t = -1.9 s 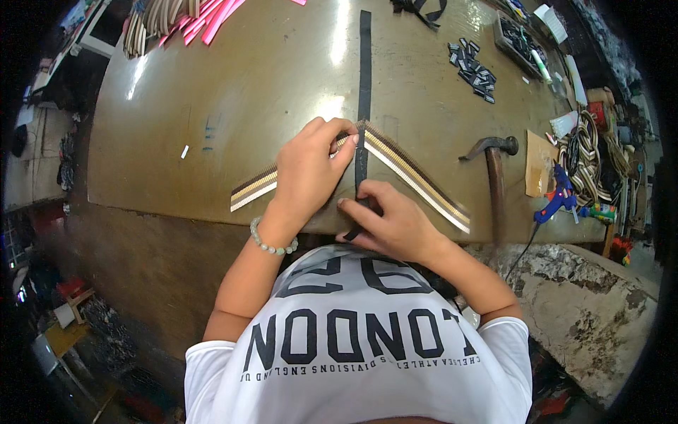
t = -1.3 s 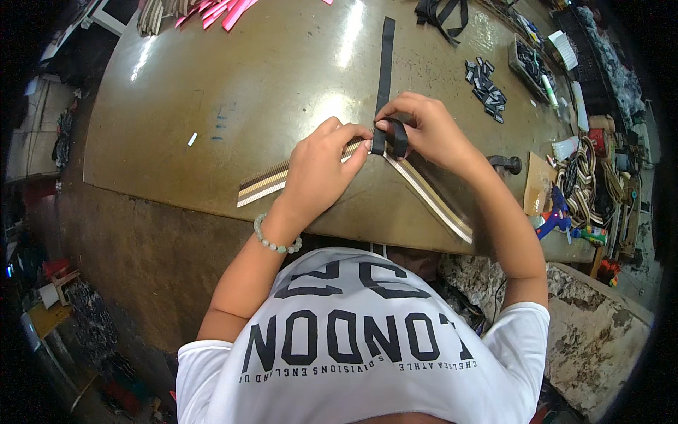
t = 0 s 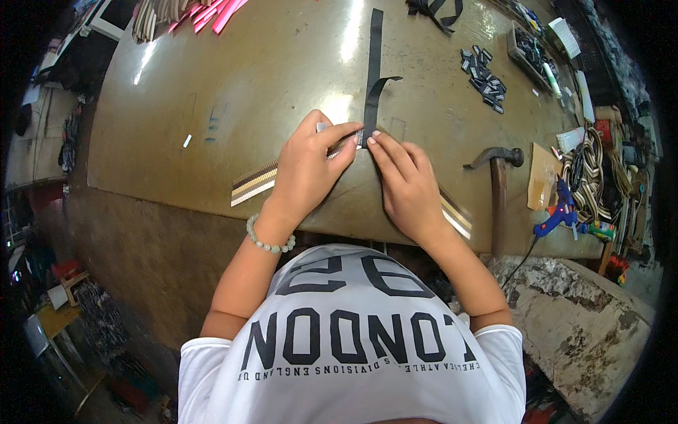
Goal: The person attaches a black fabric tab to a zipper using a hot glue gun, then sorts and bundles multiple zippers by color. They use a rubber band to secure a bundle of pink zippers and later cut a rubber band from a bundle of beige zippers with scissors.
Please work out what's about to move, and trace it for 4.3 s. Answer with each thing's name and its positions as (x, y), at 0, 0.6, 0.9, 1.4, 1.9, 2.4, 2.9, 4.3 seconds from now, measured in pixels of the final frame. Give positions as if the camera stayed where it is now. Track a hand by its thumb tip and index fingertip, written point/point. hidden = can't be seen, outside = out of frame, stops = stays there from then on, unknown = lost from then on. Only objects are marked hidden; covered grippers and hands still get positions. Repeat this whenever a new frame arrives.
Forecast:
V-shaped beige striped strap: (367, 139) (369, 136) (389, 149) (384, 147) (391, 153) (381, 155) (386, 171) (383, 155)
black fabric tab: (372, 104) (400, 112) (400, 112) (400, 112) (401, 116) (402, 113) (402, 140) (389, 175)
wooden-handled hammer: (498, 182) (498, 182) (520, 181) (438, 187) (503, 169) (509, 175) stops
left hand: (353, 144)/(358, 128) (344, 143)/(348, 128) (360, 154)/(359, 139) (354, 155)/(355, 143) (365, 164)/(360, 149) (412, 200)/(407, 193) (381, 156)/(366, 152) (369, 148)/(374, 134)
right hand: (387, 173)/(373, 141) (470, 168)/(491, 138) (518, 196)/(509, 200) (420, 210)/(431, 191) (505, 179)/(518, 166) (398, 136)/(395, 138) (392, 159)/(386, 156) (550, 214)/(550, 230)

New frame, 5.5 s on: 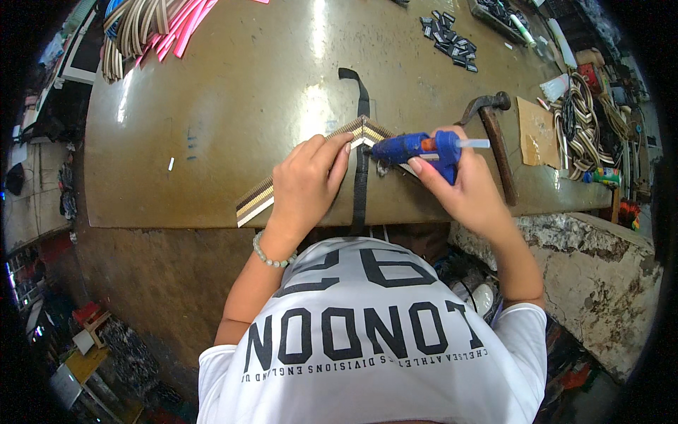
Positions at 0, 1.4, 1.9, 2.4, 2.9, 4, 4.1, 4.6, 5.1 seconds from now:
black fabric tab: (361, 164) (361, 164) (361, 164) (361, 164) (361, 164) (364, 156) (365, 153) (359, 149) (365, 112)
blue hot glue gun: (426, 151) (555, 157) stops
small gray printed label: hidden (393, 167) (393, 175) (388, 165) (368, 134) (367, 132) (366, 130) (376, 133) (372, 135)
left hand: (345, 150)/(346, 140) (356, 170)/(360, 158) (375, 173)/(372, 163) (365, 171)/(363, 167) (353, 139)/(342, 141) (345, 160)/(347, 146) (348, 149)/(347, 138) (349, 141)/(337, 124) (364, 140)/(350, 120)
right hand: (417, 168)/(431, 142) (415, 170)/(399, 153) (401, 174)/(396, 147) (393, 171)/(383, 157) (371, 139)/(379, 142) (368, 133)/(382, 143) (369, 134)/(382, 143) (372, 151)/(371, 118) (360, 100)/(358, 91)

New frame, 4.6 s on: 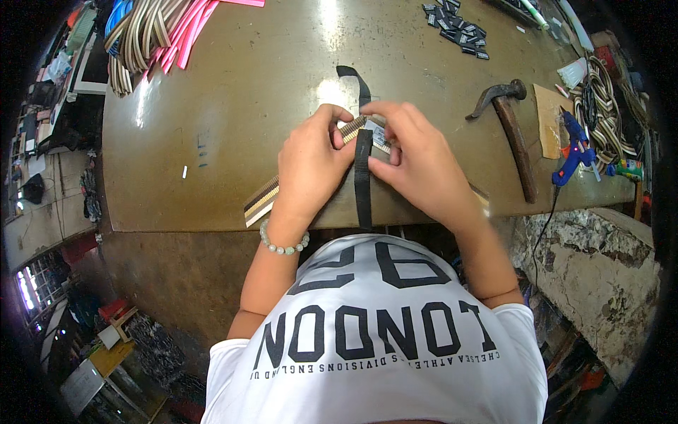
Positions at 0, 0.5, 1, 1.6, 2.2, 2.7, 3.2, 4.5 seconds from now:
V-shaped beige striped strap: (360, 126) (362, 135) (371, 135) (357, 132) (356, 127) (363, 128) (393, 131) hidden
black fabric tab: (362, 151) (370, 110) (363, 83) (363, 82) (363, 82) (363, 77) (401, 93) hidden
wooden-handled hammer: (511, 127) (511, 127) (511, 127) (422, 146) (426, 96) (517, 129) stops
small gray printed label: (376, 134) (372, 137) (372, 137) (372, 137) (372, 137) (359, 129) (402, 137) hidden
bundle of beige striped straps: (146, 30) (146, 30) (146, 30) (146, 30) (146, 30) (146, 30) (146, 30) outside
bundle of pink straps: (191, 30) (191, 30) (191, 30) (191, 30) (191, 30) (191, 30) (191, 30) (218, 5)
left hand: (357, 140)/(343, 123) (370, 139)/(355, 119) (368, 142)/(367, 114) (385, 163)/(321, 113) (380, 159)/(326, 114) (356, 132)/(350, 110) (351, 138)/(350, 124) (224, 10)/(177, 0)
right hand: (378, 151)/(374, 116) (366, 97)/(363, 87) (456, 91)/(465, 64) (425, 171)/(435, 155) (438, 117)/(444, 131) (516, 142)/(532, 143) stops

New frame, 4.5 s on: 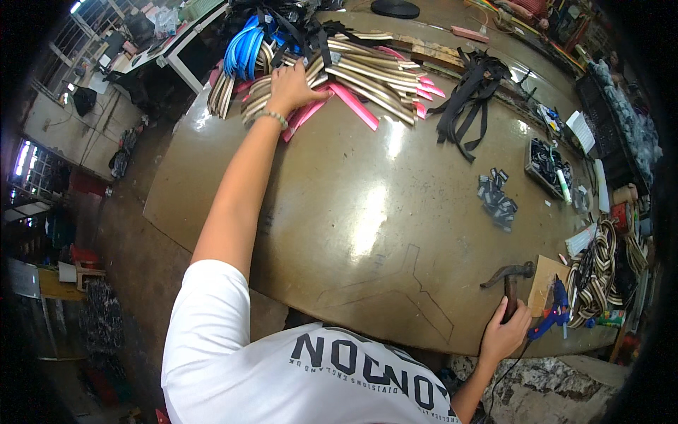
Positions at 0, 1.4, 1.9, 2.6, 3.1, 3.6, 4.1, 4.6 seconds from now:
wooden-handled hammer: (511, 290) (494, 348) stops
bundle of beige striped straps: (316, 61) (329, 140) (322, 137) (322, 103) (333, 121) (301, 50) (294, 68) (306, 79)
bundle of pink straps: (331, 98) (336, 180) (298, 198) stops
left hand: (330, 98)/(297, 61) (317, 166)/(296, 129) (319, 151)/(308, 122) (324, 133)/(301, 105) (336, 150)/(307, 117) (295, 76)/(286, 73) (298, 95)/(274, 87) (312, 103)/(294, 93)
right hand: (507, 300)/(518, 302) (378, 214)/(396, 175) (335, 156)/(343, 111) (344, 123)/(351, 97) (352, 148)/(358, 111) (337, 59)/(342, 43) (326, 76)/(328, 64) (319, 102)/(336, 88)

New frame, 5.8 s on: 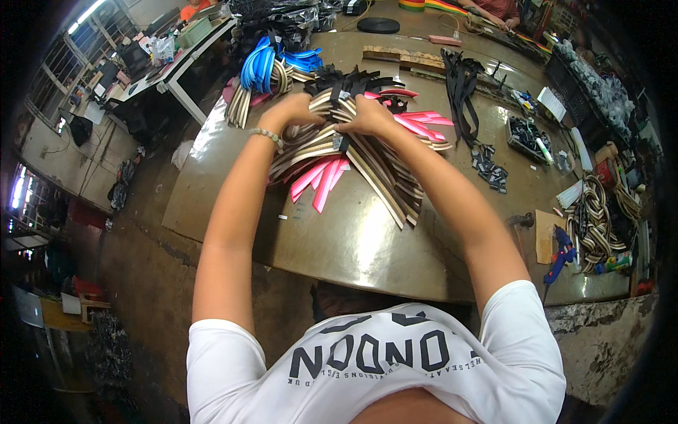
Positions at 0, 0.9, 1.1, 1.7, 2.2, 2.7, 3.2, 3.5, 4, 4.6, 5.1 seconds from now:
bundle of beige striped straps: (335, 106) (323, 85) (322, 112) (320, 106) (323, 80) (311, 62) (339, 141) (325, 115) (326, 115) (334, 117) (335, 127)
left hand: (318, 120)/(312, 107) (281, 119)/(281, 101) (273, 142)/(285, 117) (255, 146)/(256, 117) (333, 110)/(302, 74) (312, 89)/(306, 90) (330, 155)/(316, 133) (314, 146)/(302, 125) (330, 145)/(320, 132) (330, 143)/(316, 119) (333, 149)/(318, 129)
right hand: (338, 126)/(358, 109) (343, 106)/(359, 96) (341, 134)/(358, 116) (343, 122)/(358, 108) (333, 97)/(336, 88) (327, 93)/(326, 78) (349, 165)/(362, 143) (336, 139)/(348, 115) (339, 135)/(349, 115) (343, 140)/(352, 116) (343, 151)/(351, 125)

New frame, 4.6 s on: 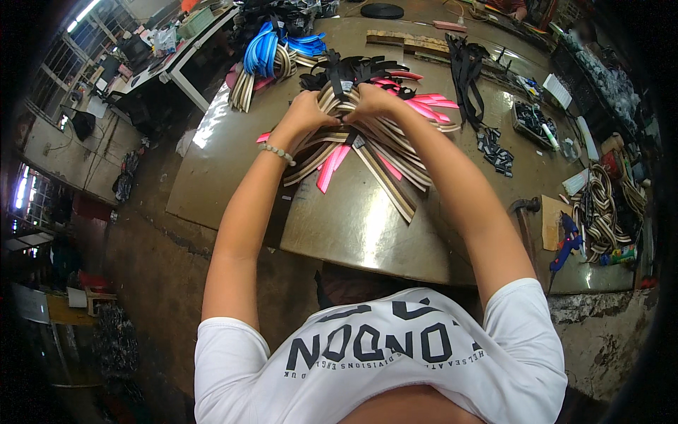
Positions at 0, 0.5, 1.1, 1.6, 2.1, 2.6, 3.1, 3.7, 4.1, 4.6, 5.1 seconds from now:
bundle of beige striped straps: (338, 100) (339, 109) (287, 50) (170, 102) (202, 158) stops
bundle of beige striped straps: (353, 138) (353, 138) (353, 138) (355, 122) (352, 117) (341, 108) (353, 118) (329, 36) (345, 79) (336, 93) (358, 105)
left hand: (334, 124)/(320, 102) (337, 131)/(322, 111) (291, 74)/(285, 75) (186, 110)/(178, 119) (211, 165)/(203, 175) (211, 166)/(203, 178) stops
right hand: (347, 122)/(356, 99) (347, 133)/(356, 108) (352, 50)/(348, 75) (367, 130)/(382, 124) (366, 138)/(378, 123) (360, 126)/(371, 107) (375, 141)/(378, 122) (351, 66)/(356, 48) (363, 102)/(366, 78) (353, 109)/(355, 91) (383, 120)/(381, 101)

